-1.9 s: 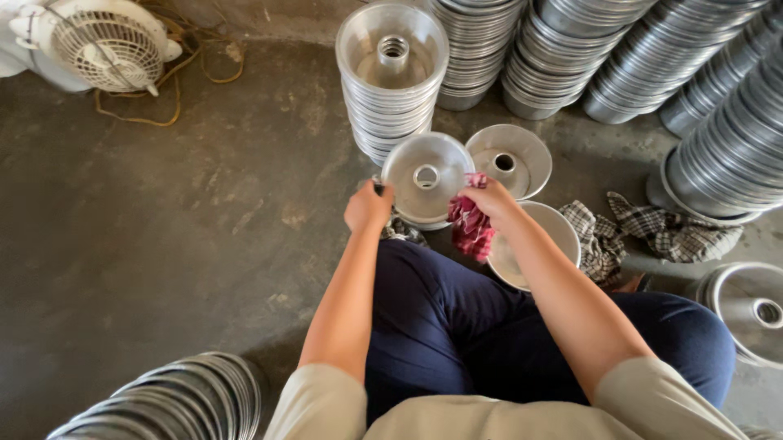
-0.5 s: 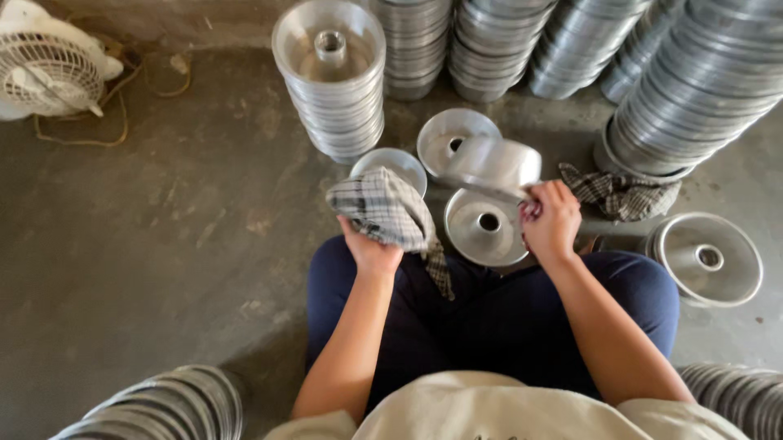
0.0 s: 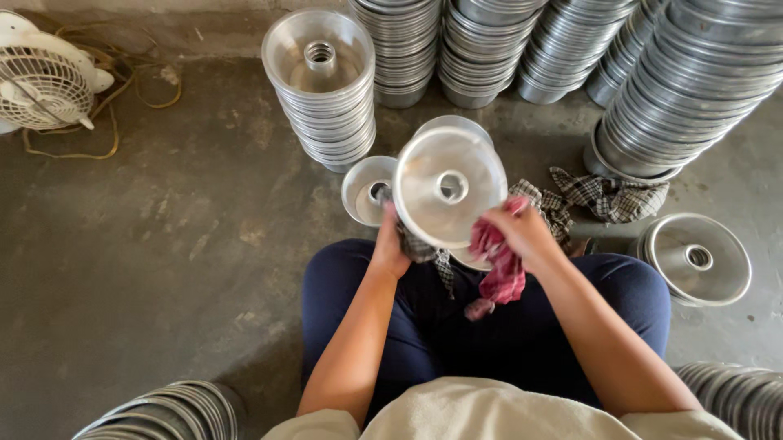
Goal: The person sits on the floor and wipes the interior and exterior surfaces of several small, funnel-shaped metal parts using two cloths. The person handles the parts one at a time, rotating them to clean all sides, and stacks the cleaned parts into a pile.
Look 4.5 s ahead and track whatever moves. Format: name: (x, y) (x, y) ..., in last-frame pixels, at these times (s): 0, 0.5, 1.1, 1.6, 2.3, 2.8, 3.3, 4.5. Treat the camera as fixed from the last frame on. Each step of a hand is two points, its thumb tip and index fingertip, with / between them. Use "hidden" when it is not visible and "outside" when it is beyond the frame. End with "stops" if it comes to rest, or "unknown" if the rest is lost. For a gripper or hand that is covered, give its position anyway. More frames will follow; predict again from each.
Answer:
aluminium tube cake pan: (449, 187) (451, 224) (444, 235) (448, 240) (448, 227) (450, 214) (452, 214) (459, 211)
red cloth: (498, 257) (477, 213) (486, 223) (470, 270) (442, 238) (459, 233) (455, 231) (512, 207)
black-and-white checked cloth: (418, 244) (400, 224) (398, 222) (404, 223) (390, 217) (398, 219) (397, 222) (411, 230)
left hand: (383, 200)/(413, 194) (424, 226)/(429, 217) (433, 232)/(426, 211) (437, 233)/(427, 210) (412, 217)/(407, 205) (420, 218)/(428, 214) (418, 217)/(430, 217) (386, 198)/(418, 201)
right hand: (491, 212)/(491, 203) (449, 261)/(441, 238) (443, 249)/(436, 224) (445, 236)/(447, 221) (446, 226)/(430, 247) (436, 249)/(436, 229) (436, 248)/(436, 222) (486, 242)/(496, 226)

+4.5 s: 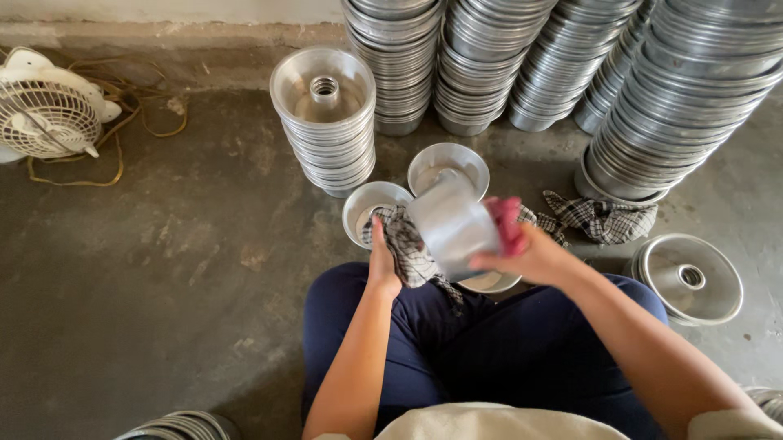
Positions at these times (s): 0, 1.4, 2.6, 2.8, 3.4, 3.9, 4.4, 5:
aluminium tube cake pan: (454, 229) (471, 243) (436, 213) (438, 217) (622, 205) (697, 274) stops
aluminium tube cake pan: (374, 211) (374, 211) (374, 211) (374, 211) (374, 211) (374, 211) (374, 211) (370, 228)
red cloth: (505, 225) (481, 184) (489, 215) (494, 215) (692, 253) (729, 326) (548, 205) (405, 216)
black-and-white checked cloth: (407, 248) (420, 254) (413, 235) (409, 237) (454, 242) (436, 259) (342, 243) (330, 246)
left hand: (382, 217)/(414, 220) (459, 255)/(457, 254) (462, 256)/(454, 260) (467, 278)/(454, 266) (438, 233)/(445, 234) (428, 232)/(432, 232) (311, 214)/(319, 211) (346, 228)/(348, 231)
right hand: (481, 259)/(490, 244) (499, 177)/(473, 175) (490, 197)/(484, 201) (480, 221)/(484, 219) (674, 244)/(684, 240) (735, 312)/(760, 321) (530, 204)/(530, 198) (401, 220)/(412, 207)

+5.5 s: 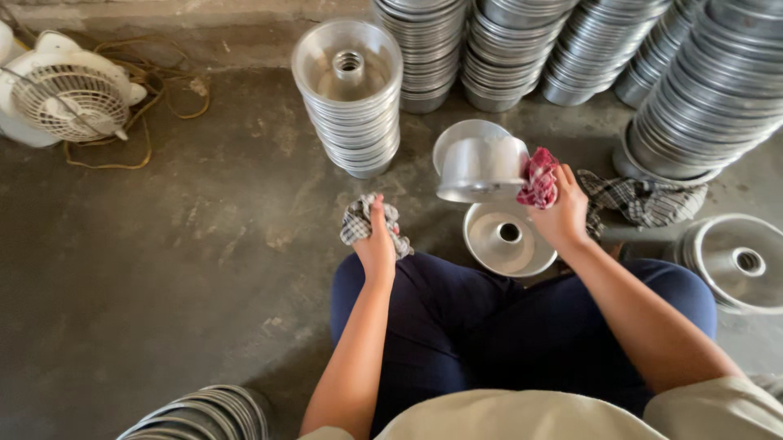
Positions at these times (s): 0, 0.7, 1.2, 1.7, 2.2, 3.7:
aluminium tube cake pan: (483, 170) (501, 190) (472, 205) (479, 228) (449, 210) (471, 217)
red cloth: (538, 180) (541, 200) (525, 230) (509, 218) (473, 237) (491, 204)
black-and-white checked cloth: (369, 224) (418, 218) (408, 220) (430, 211) (401, 213) (423, 225)
left hand: (378, 200)/(384, 203) (409, 201)/(419, 183) (413, 199)/(439, 197) (470, 223)/(462, 203) (442, 207)/(423, 187) (456, 224)/(443, 203)
right hand: (522, 194)/(537, 174) (543, 205)/(553, 192) (513, 220)/(514, 210) (461, 241)/(455, 218) (477, 220)/(465, 228) (456, 227)/(457, 205)

